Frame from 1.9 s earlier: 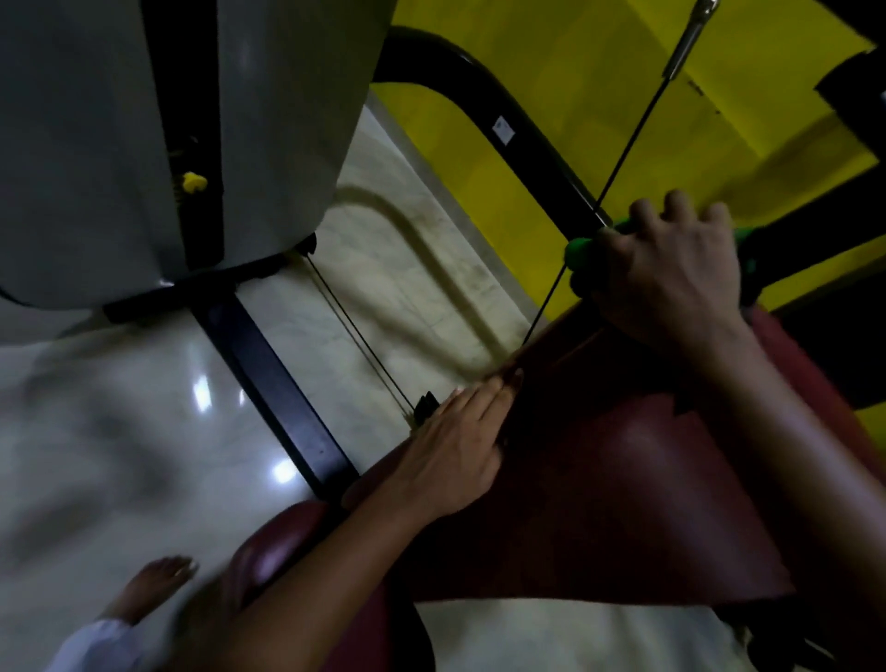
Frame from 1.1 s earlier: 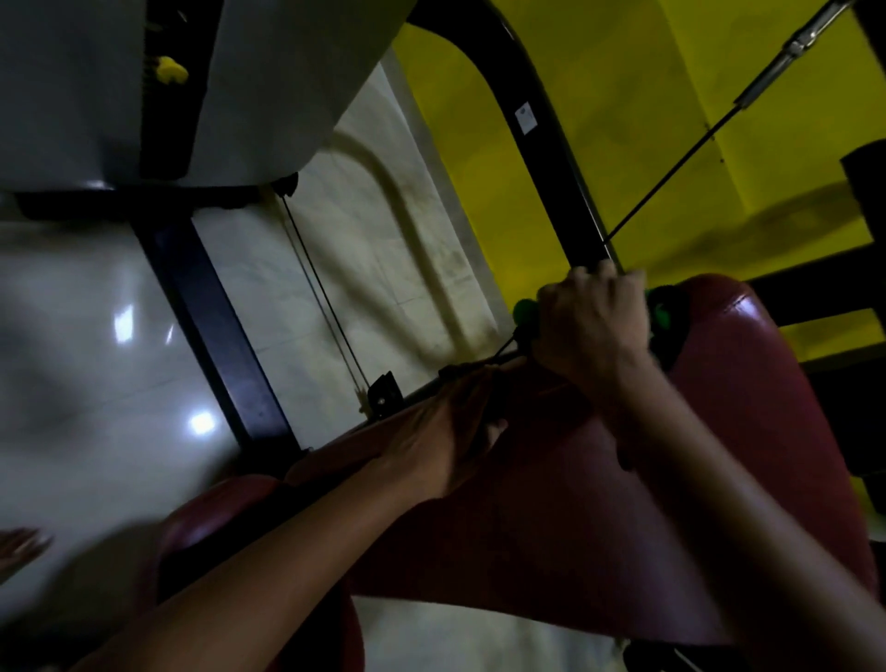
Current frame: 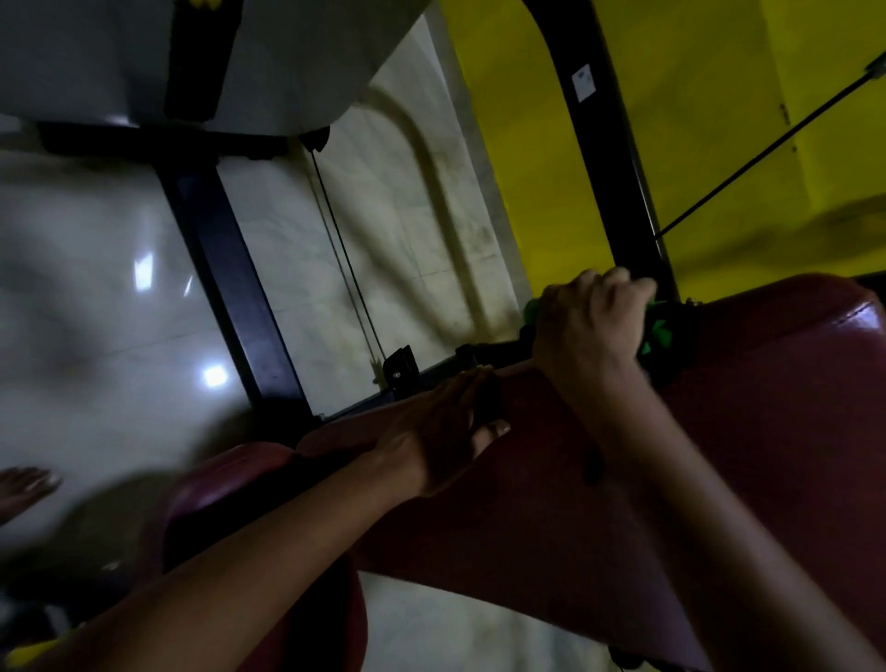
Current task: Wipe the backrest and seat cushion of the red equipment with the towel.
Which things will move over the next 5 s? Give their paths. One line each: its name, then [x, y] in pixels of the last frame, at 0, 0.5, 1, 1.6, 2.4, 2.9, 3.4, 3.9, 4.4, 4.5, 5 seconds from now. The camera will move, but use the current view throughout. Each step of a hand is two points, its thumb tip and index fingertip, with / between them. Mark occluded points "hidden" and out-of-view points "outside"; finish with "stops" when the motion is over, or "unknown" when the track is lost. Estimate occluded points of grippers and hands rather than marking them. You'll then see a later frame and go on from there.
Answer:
green and black towel: [609, 337] [555, 359] [503, 380] [463, 386] [401, 399] [381, 408] [357, 414] [329, 413] [320, 405] [329, 399] [323, 482]

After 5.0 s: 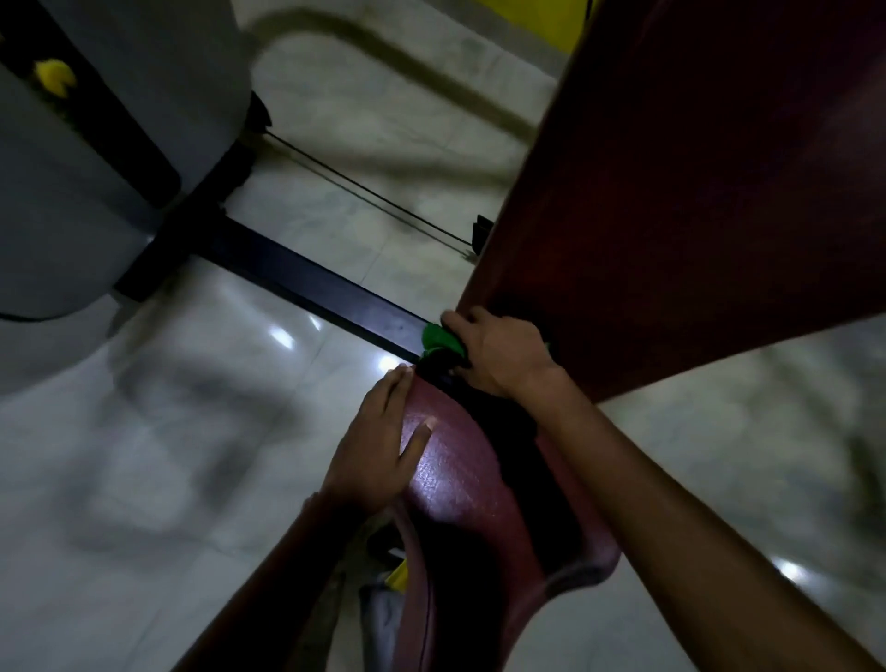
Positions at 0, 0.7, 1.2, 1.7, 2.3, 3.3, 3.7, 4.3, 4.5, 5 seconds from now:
green and black towel: [468, 367] [474, 387] [445, 422] [397, 435] [409, 455] [489, 497] [495, 530] [535, 524] [526, 545] [590, 500]
left hand: [432, 419]/[411, 367] [397, 409]/[411, 368] [390, 366]/[427, 360] [464, 381]/[505, 380] [467, 384]/[511, 381] [471, 417]/[494, 386] [473, 424]/[487, 389] [481, 434]/[486, 391] stops
right hand: [444, 365]/[442, 308] [460, 397]/[471, 349] [423, 449]/[437, 400] [393, 464]/[383, 416] [392, 484]/[392, 426] [468, 511]/[498, 471] [478, 527]/[510, 493] [512, 517]/[549, 500] [515, 519]/[552, 503] [577, 494]/[615, 474]

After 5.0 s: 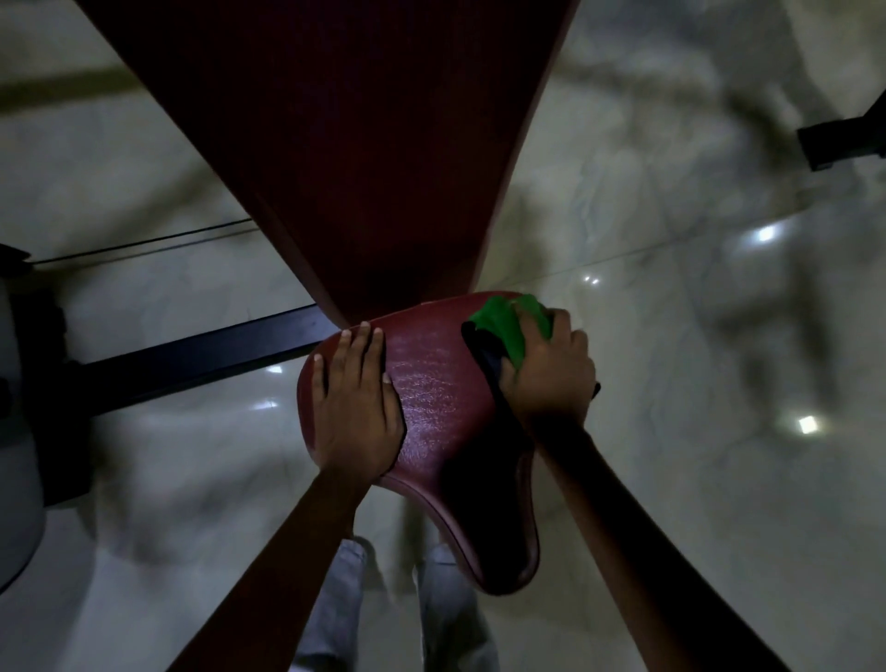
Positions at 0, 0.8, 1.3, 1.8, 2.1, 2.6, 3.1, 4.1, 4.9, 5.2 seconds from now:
green and black towel: [515, 344] [491, 357] [450, 373] [364, 341] [399, 328] [472, 318] [559, 325] [572, 388] [551, 452] [547, 471]
left hand: [387, 374]/[372, 334] [386, 372]/[368, 332] [373, 385]/[353, 350] [360, 404]/[314, 365] [361, 404]/[320, 370] [387, 392]/[375, 353] [465, 388]/[443, 337] [499, 392]/[512, 341] [501, 393]/[523, 350] [502, 395]/[522, 351]
right hand: [500, 349]/[520, 307] [475, 372]/[474, 325] [444, 379]/[427, 326] [329, 331]/[314, 296] [382, 316]/[368, 286] [442, 302]/[435, 275] [532, 299]/[534, 276] [570, 350]/[590, 344] [553, 424]/[577, 422] [549, 435]/[569, 425]

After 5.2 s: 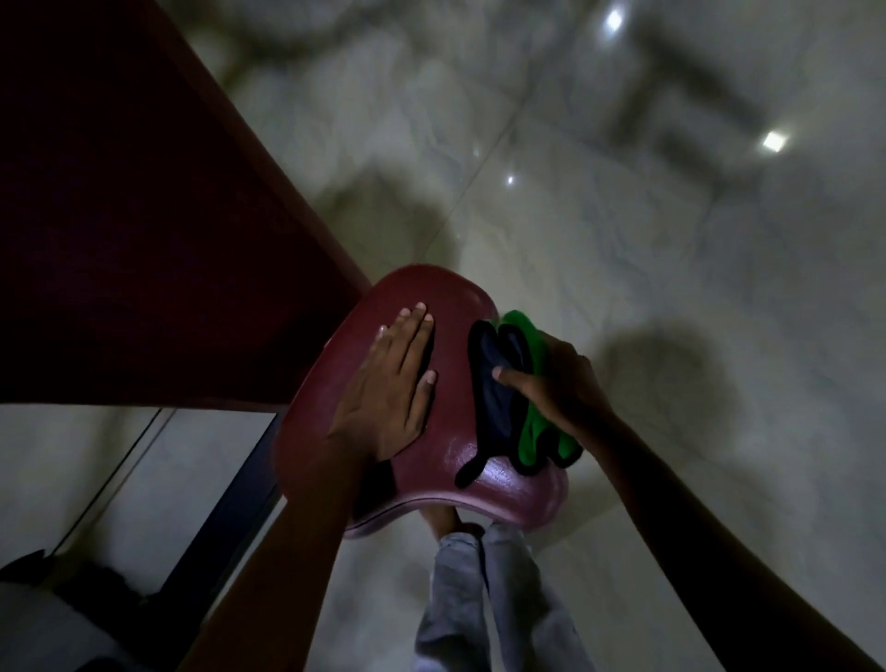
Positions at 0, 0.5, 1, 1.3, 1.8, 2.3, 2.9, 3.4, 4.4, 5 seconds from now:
green and black towel: [518, 394] [479, 370] [435, 343] [436, 341] [390, 357] [353, 439] [297, 457] [269, 474] [319, 535] [409, 500]
left hand: [431, 367]/[423, 317] [429, 368]/[422, 317] [395, 377]/[373, 349] [392, 405]/[367, 392] [419, 433]/[383, 425] [485, 440]/[439, 435] [511, 462]/[454, 456] [481, 442]/[428, 457] [482, 448]/[440, 468] [505, 457]/[458, 481]

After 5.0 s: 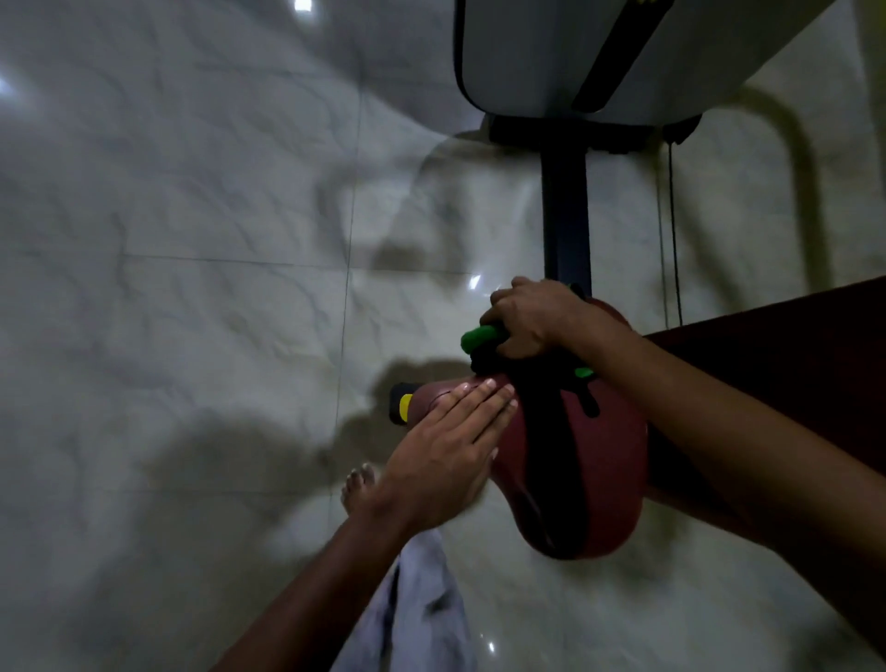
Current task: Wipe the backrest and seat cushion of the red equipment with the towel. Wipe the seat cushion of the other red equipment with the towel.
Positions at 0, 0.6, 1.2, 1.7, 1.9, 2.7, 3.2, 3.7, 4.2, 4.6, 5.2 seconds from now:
green and black towel: [523, 358] [509, 358] [495, 364] [489, 387] [481, 402] [462, 408] [445, 435] [551, 439] [836, 458] outside hidden
left hand: [489, 442]/[506, 399] [466, 463]/[495, 405] [443, 461]/[475, 420] [488, 295]/[516, 275] [573, 309]/[595, 301] [576, 351]/[615, 345] [574, 352]/[615, 344] [567, 356]/[597, 348] [764, 292]/[795, 260] unknown
right hand: [489, 344]/[481, 325] [481, 348]/[474, 332] [464, 364]/[457, 351] [469, 398]/[468, 360] [456, 401]/[468, 366] [406, 412]/[427, 397] [414, 409]/[398, 407] [531, 438]/[565, 395] [856, 427]/outside unknown

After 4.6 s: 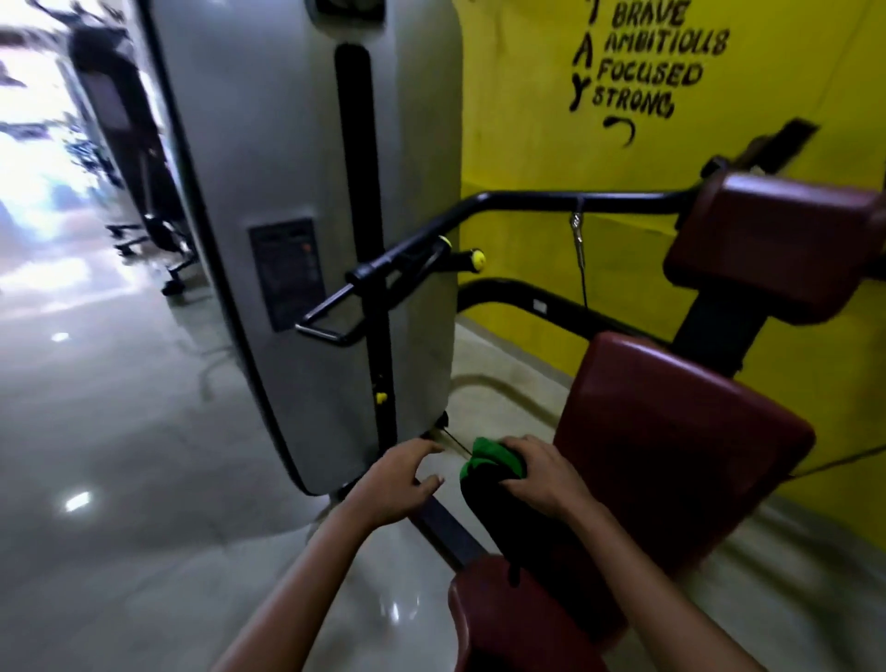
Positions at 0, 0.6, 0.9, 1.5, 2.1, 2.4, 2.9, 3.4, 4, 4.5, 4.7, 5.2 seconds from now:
green and black towel: [503, 492] [210, 425] [54, 401] [33, 294] [27, 232] [25, 211] [68, 188] [92, 173] [147, 161] [187, 160] [197, 160] [215, 165]
left hand: [444, 470]/[444, 439] [78, 427]/[83, 394] outside outside outside outside [18, 186]/[22, 180] [53, 169]/[57, 166] [118, 155]/[123, 153] [175, 150]/[181, 149] [196, 151]/[203, 151] [224, 158]/[231, 158]
right hand: [498, 477]/[494, 435] [192, 420]/[197, 382] outside/[27, 345] outside/[15, 249] outside/[19, 204] [1, 200]/[26, 190] [47, 178]/[67, 173] [78, 166]/[95, 164] [137, 153]/[154, 153] [184, 154]/[194, 154] [196, 154]/[207, 154] [216, 159]/[226, 160]

